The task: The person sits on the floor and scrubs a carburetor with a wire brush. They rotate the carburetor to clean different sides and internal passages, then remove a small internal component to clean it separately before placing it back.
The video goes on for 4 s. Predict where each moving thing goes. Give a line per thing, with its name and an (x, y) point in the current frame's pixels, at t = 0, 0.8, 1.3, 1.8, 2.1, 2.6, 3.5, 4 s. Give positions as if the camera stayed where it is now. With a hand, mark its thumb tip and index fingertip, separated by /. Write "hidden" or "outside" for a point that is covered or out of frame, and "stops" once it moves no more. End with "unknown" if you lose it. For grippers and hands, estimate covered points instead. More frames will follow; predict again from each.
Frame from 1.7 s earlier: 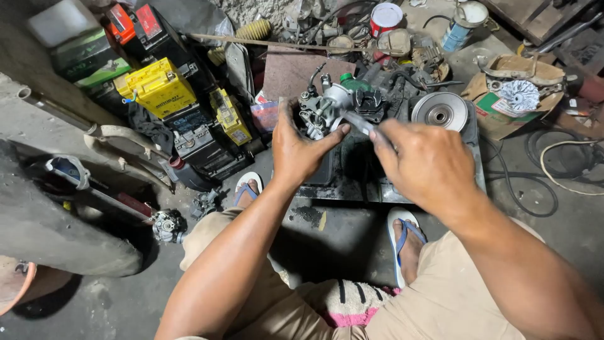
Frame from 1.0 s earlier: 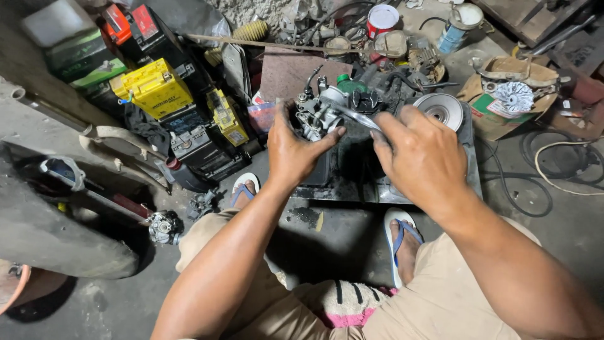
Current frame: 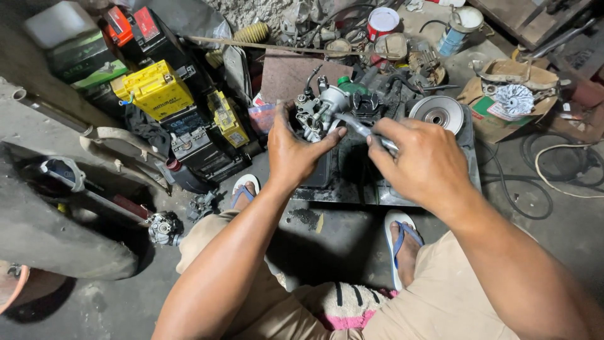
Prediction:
small gray wire brush: (372, 135) (370, 105) (368, 119) (368, 119) (369, 121) (370, 118) (370, 116) (374, 109)
left hand: (342, 135)/(299, 106) (339, 128)/(297, 100) (337, 128)/(294, 98) (342, 130)/(298, 105) (342, 129)/(302, 100) (342, 131)/(303, 102) (342, 127)/(300, 92) (346, 125)/(298, 95)
right hand: (375, 142)/(376, 136) (388, 122)/(389, 105) (388, 139)/(387, 124) (383, 133)/(386, 125) (387, 138)/(384, 123) (385, 135)/(385, 122) (390, 132)/(382, 115) (396, 126)/(388, 120)

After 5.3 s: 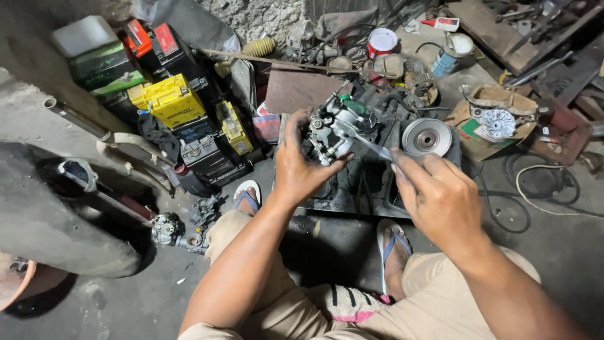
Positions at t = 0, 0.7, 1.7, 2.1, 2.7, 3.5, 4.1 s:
small gray wire brush: (383, 152) (380, 167) (383, 153) (384, 153) (388, 158) (379, 145) (375, 139)
right hand: (401, 170)/(395, 162) (395, 184)/(391, 177) (402, 170)/(402, 155) (401, 168)/(403, 156) (410, 174)/(415, 160) (398, 159)/(402, 149) (389, 157)/(392, 150)

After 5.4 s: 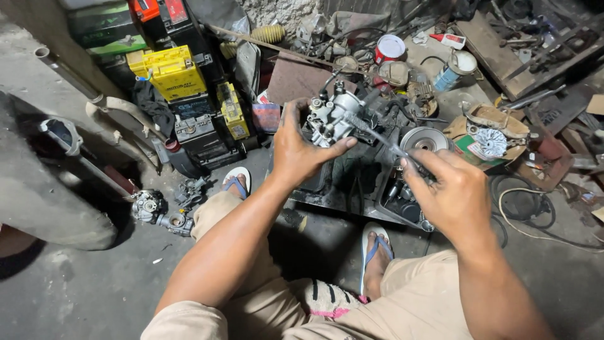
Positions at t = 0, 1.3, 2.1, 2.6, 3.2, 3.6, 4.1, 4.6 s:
silver metal carburetor: (332, 116) (343, 121) (341, 120) (347, 121) (342, 121) (338, 118) (342, 121) (337, 116)
small gray wire brush: (395, 149) (397, 135) (400, 131) (393, 134) (387, 139) (389, 156) (392, 159) (399, 149)
left hand: (350, 147)/(308, 104) (357, 147)/(324, 98) (359, 144)/(322, 101) (364, 146)/(327, 102) (363, 146)/(322, 104) (358, 143)/(317, 102) (359, 149)/(323, 105) (359, 146)/(318, 104)
right hand: (408, 166)/(410, 159) (404, 150)/(408, 141) (411, 147)/(412, 141) (400, 152)/(403, 143) (395, 156)/(396, 145) (394, 172)/(399, 164) (397, 176)/(404, 166) (404, 166)/(412, 159)

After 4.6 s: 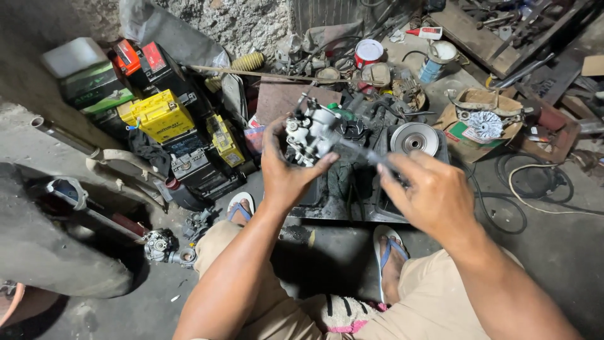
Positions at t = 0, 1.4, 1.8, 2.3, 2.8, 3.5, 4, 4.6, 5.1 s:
small gray wire brush: (374, 157) (355, 145) (362, 142) (365, 140) (366, 140) (372, 139) (372, 141) (365, 140) (363, 144)
left hand: (337, 159)/(289, 126) (272, 126)/(297, 127) (269, 130)/(305, 132) (264, 128)/(320, 139) (281, 131)/(325, 135) (292, 130)/(309, 132) (280, 129)/(310, 138) (270, 135)/(324, 144) (273, 129)/(317, 143)
right hand: (381, 173)/(389, 164) (368, 158)/(367, 149) (372, 155)/(373, 145) (378, 153)/(377, 142) (378, 152)/(381, 135) (377, 156)/(380, 148) (381, 153)/(382, 144) (377, 147)/(372, 138) (382, 149)/(375, 145)

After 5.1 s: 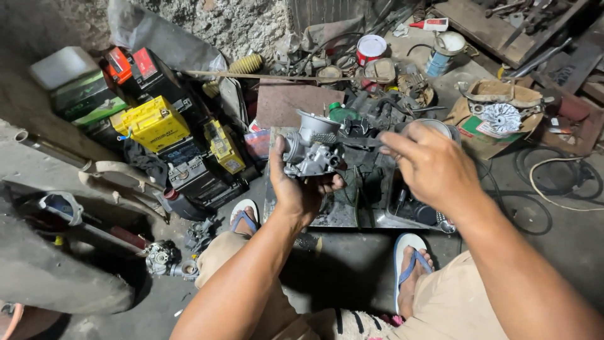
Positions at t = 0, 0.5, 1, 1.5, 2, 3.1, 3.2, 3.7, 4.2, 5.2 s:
silver metal carburetor: (312, 147) (310, 143) (305, 140) (312, 138) (311, 142) (308, 135) (304, 133) (310, 133) (308, 134) (315, 135)
small gray wire brush: (370, 143) (377, 136) (377, 127) (364, 133) (376, 136) (373, 144) (371, 151) (378, 152) stops
left hand: (270, 130)/(319, 143) (273, 129)/(313, 137) (262, 129)/(318, 140) (270, 129)/(329, 143) (267, 129)/(327, 143) (270, 135)/(316, 137) (270, 132)/(298, 126) (273, 132)/(309, 128) (262, 133)/(312, 122) (270, 129)/(311, 120)
right hand: (392, 148)/(383, 143) (407, 138)/(395, 139) (403, 132)/(393, 133) (375, 142)/(378, 133) (401, 141)/(384, 137) (392, 157)/(391, 144) (390, 164)/(393, 148) (396, 163)/(400, 147) (396, 164)/(401, 149) (391, 162)/(396, 144)

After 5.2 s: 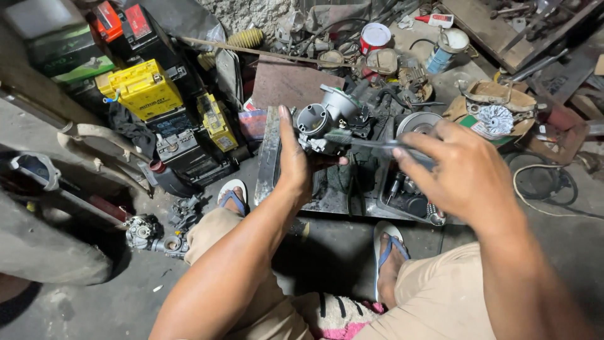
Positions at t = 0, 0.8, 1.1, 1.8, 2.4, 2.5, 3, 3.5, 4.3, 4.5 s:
small gray wire brush: (387, 144) (385, 141) (414, 126) (394, 126) (388, 136) (398, 125) (395, 148) (382, 159) (378, 156) (384, 159)
left hand: (279, 111)/(319, 106) (284, 114)/(339, 123) (285, 112)/(338, 119) (301, 104)/(308, 106) (289, 119)/(311, 113) (297, 112)/(298, 108) (303, 122)/(276, 120) (356, 140)/(296, 103) (360, 143)/(302, 107) (357, 141)/(300, 110)
right hand: (401, 155)/(407, 138) (402, 148)/(401, 135) (429, 138)/(430, 124) (404, 141)/(404, 130) (400, 154)/(402, 145) (408, 143)/(410, 136) (415, 162)/(425, 144) (376, 166)/(384, 155) (375, 157)/(377, 159) (378, 166)/(382, 157)

